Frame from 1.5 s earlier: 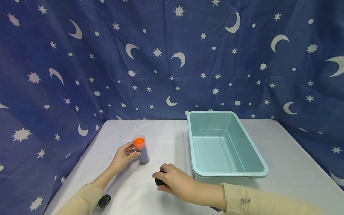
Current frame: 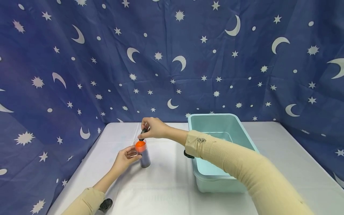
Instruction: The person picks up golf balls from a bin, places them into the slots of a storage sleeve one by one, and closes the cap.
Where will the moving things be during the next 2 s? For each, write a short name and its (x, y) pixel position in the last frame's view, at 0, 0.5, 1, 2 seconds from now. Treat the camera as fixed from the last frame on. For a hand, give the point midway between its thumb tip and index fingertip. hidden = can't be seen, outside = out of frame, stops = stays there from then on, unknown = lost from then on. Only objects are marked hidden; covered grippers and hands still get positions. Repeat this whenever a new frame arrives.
black round cap: (144, 134) (139, 140) (139, 142) hidden
right hand: (142, 135) (138, 141) (139, 145) unknown

